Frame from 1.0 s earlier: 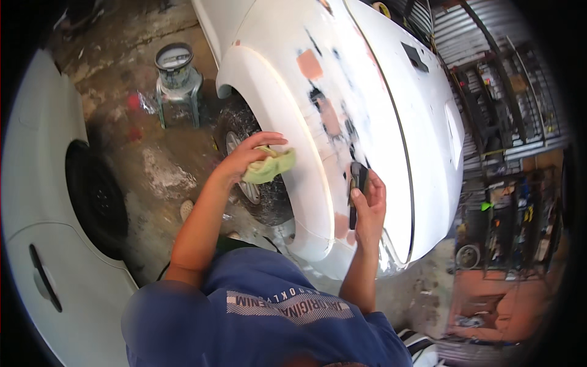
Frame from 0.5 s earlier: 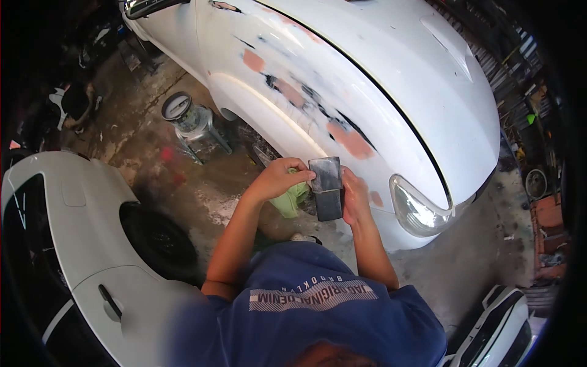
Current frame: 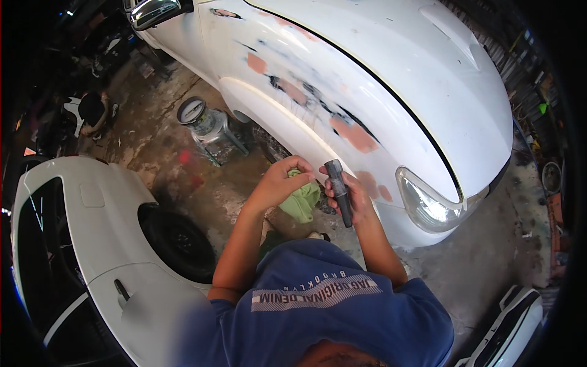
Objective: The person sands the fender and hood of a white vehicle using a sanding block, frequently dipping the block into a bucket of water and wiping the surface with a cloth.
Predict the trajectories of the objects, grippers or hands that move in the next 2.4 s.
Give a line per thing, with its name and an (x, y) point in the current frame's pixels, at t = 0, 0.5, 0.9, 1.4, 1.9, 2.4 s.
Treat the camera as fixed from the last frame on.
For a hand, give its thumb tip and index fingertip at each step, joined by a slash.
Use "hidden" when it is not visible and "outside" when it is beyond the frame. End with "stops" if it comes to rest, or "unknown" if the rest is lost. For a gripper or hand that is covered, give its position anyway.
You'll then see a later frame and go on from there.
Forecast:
light green cloth: (301, 199) (294, 213) (270, 218) (250, 261) (264, 239) (270, 241)
black sanding block: (340, 195) (332, 208) (303, 191) (280, 235) (292, 208) (282, 220)
dark gray sandpaper sheet: (336, 177) (325, 192) (278, 182) (263, 217) (272, 209) (266, 205)
left hand: (311, 180)/(313, 171) (315, 196)/(322, 177) (276, 188)/(276, 187) (249, 230)/(270, 224) (261, 209)/(270, 213) (269, 209)/(276, 213)
right hand: (343, 170)/(324, 171) (331, 187)/(315, 198) (321, 193)/(304, 201) (290, 221)/(290, 215) (298, 222)/(309, 209) (284, 237)/(291, 219)

